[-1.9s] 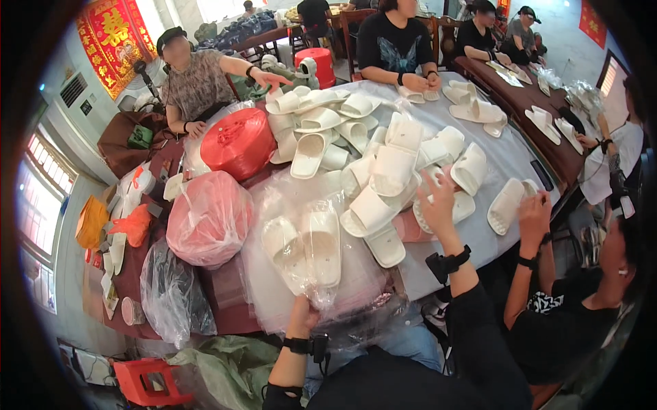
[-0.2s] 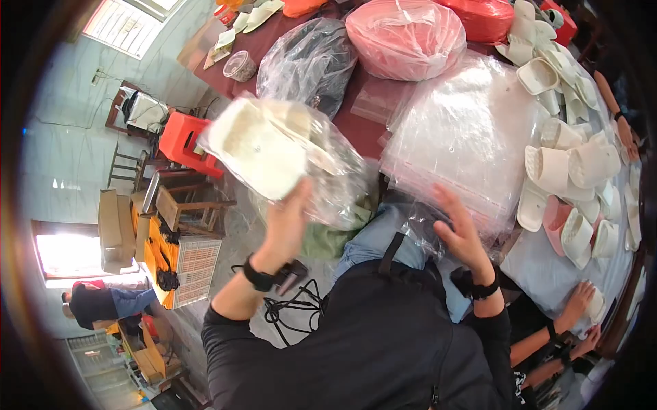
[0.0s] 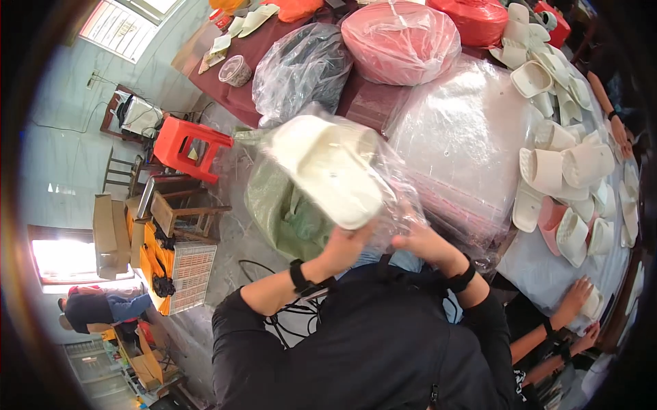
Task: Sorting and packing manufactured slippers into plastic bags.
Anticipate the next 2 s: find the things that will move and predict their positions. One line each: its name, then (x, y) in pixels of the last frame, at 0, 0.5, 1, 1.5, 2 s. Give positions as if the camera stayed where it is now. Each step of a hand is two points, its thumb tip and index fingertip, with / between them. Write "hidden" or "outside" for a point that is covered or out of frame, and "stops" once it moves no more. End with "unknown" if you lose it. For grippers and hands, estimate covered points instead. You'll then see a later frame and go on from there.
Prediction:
bagged pair of white slippers: (334, 172) (373, 167) (330, 164) (304, 200) hidden
green woven sack: (282, 210) (282, 210) (283, 209) (297, 185) (316, 164)
left hand: (370, 220)/(373, 213) (359, 230)/(372, 211) (263, 225)/(262, 224) (268, 238)/(277, 234) (267, 218)/(267, 215)
right hand: (389, 239)/(393, 187) (422, 196)/(418, 174) (370, 191)/(356, 178) (307, 226)/(305, 201) (323, 225)/(313, 216)

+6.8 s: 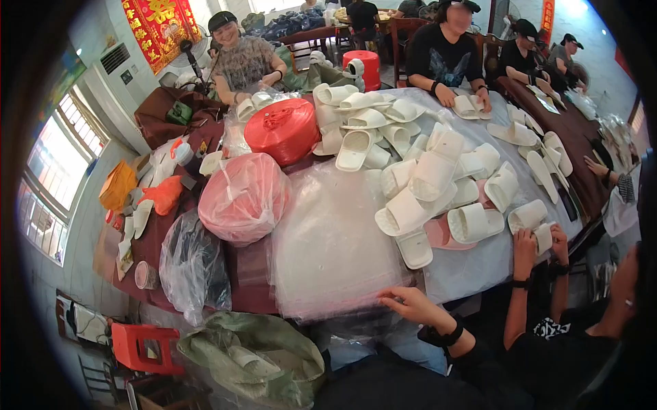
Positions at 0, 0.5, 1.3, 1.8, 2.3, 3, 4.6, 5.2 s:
pair of white slippers: (435, 166) (435, 166) (435, 166) (435, 166) (435, 166) (435, 166) (454, 173) (454, 202)
right hand: (384, 302)/(379, 295) (384, 301)/(380, 294) (410, 275)/(406, 263) (341, 348)/(334, 333) (329, 343)/(316, 336) (379, 291)/(376, 278) (441, 183)/(450, 177) (441, 229)/(449, 223)

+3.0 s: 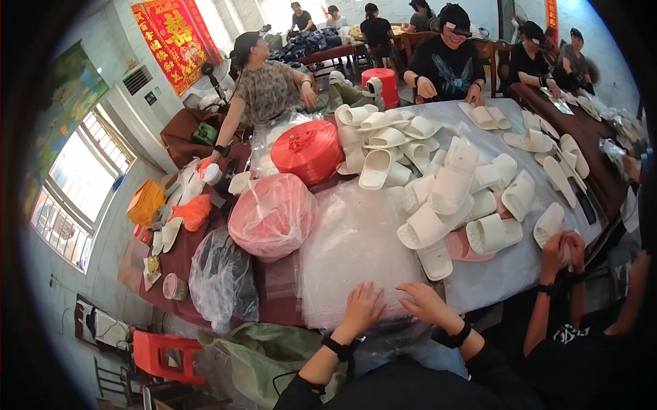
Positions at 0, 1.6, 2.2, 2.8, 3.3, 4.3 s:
pair of white slippers: (453, 177) (471, 184) (472, 213) (470, 199) (462, 198) (399, 315)
right hand: (402, 301)/(398, 288) (459, 194)/(468, 189) (461, 239)/(469, 233) (474, 208)/(478, 198) (458, 196)/(463, 185) (425, 302)/(417, 301)

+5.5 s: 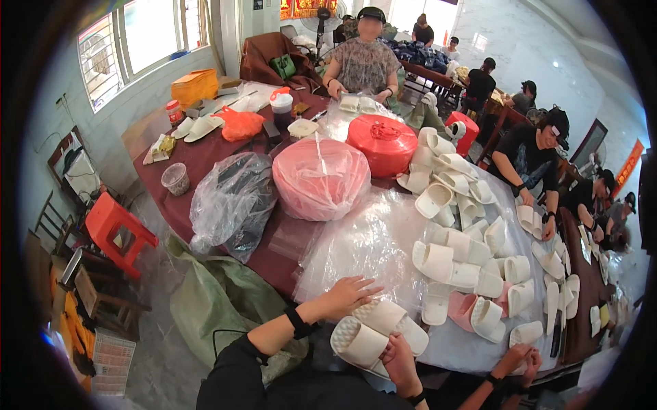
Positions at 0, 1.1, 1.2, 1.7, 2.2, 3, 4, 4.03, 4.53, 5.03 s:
pair of white slippers: (378, 334) (385, 300) (379, 298) (384, 282) (364, 278) (366, 274) (359, 266) (361, 266) (358, 269) (366, 275)
clear plastic bag: (361, 256) (376, 269) (373, 269) (376, 273) (360, 273) (364, 278) (358, 277) (360, 277) (360, 276) (363, 280)
left hand: (370, 304)/(383, 290) (378, 328)/(395, 314) (381, 334)/(398, 320) (381, 356)/(401, 341) (334, 294)/(337, 284) (343, 299)/(347, 297) (345, 302)/(350, 304) (346, 302)/(350, 304) (346, 304)/(348, 308) (358, 298)/(357, 305)
right hand: (392, 339)/(387, 332) (379, 321)/(380, 306) (379, 319)/(379, 304) (390, 306)/(384, 290) (382, 300)/(371, 281) (363, 299)/(367, 279) (372, 319)/(377, 303) (372, 318)/(378, 303) (362, 324)/(367, 308) (438, 333)/(432, 330)

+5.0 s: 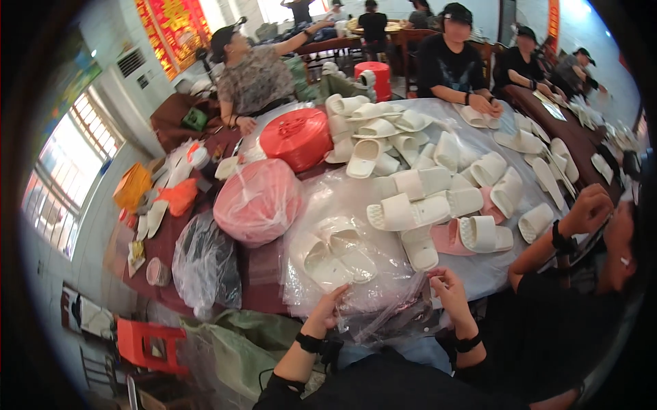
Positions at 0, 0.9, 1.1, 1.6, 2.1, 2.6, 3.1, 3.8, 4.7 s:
green woven sack: (244, 351) (244, 351) (244, 351) (244, 351) (244, 351) (241, 361) (255, 359) (249, 356) (262, 353)
pair of white slippers: (339, 260) (347, 265) (343, 268) (336, 271) (310, 295) (265, 322) (257, 366) (267, 357) (272, 365)
clear plastic bag: (344, 264) (347, 267) (343, 272) (339, 276) (316, 300) (263, 319) (264, 366) (278, 363) (273, 368)
left hand: (344, 284)/(348, 290) (341, 286)/(369, 291) (353, 294)/(371, 299) (387, 304)/(387, 296) (342, 350)/(328, 327) (281, 368)/(276, 357) (263, 409)/(266, 406) (284, 381)/(284, 378) (265, 389)/(268, 386)
right hand: (432, 278)/(426, 277) (361, 316)/(353, 298) (360, 329)/(352, 316) (380, 296)/(368, 296) (343, 315)/(335, 311) (309, 346)/(288, 338) (286, 376)/(286, 375) (303, 346)/(314, 333) (307, 333)/(318, 334)

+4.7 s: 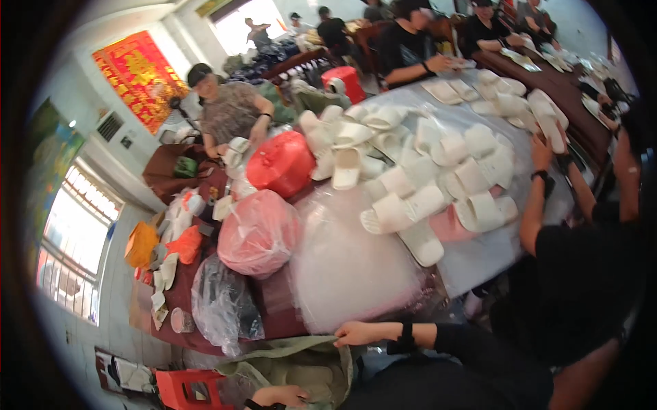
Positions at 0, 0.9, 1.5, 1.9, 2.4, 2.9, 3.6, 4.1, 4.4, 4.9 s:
green woven sack: (293, 371) (317, 353) (317, 353) (317, 353) (317, 353) (317, 353) hidden hidden hidden hidden
pair of white slippers: (472, 160) (472, 160) (472, 160) (472, 160) (472, 160) (472, 160) (486, 164) (418, 118) stops
pair of white slippers: (483, 208) (483, 208) (483, 208) (483, 208) (483, 208) (483, 208) (483, 208) (483, 208) (483, 208) (471, 194)
left hand: (305, 405)/(309, 402) (416, 317)/(422, 291) (417, 309)/(420, 308) (338, 258)/(350, 257) (372, 264)/(358, 250) (376, 270)/(361, 256) stops
right hand: (334, 345)/(345, 344) (385, 256)/(382, 255) (376, 278)/(376, 264) (349, 344)/(342, 327) (440, 228)/(442, 213) (462, 167)/(470, 150) (476, 160)/(482, 159) (435, 145)/(444, 123) (457, 192)/(468, 170) (469, 190)/(476, 173)

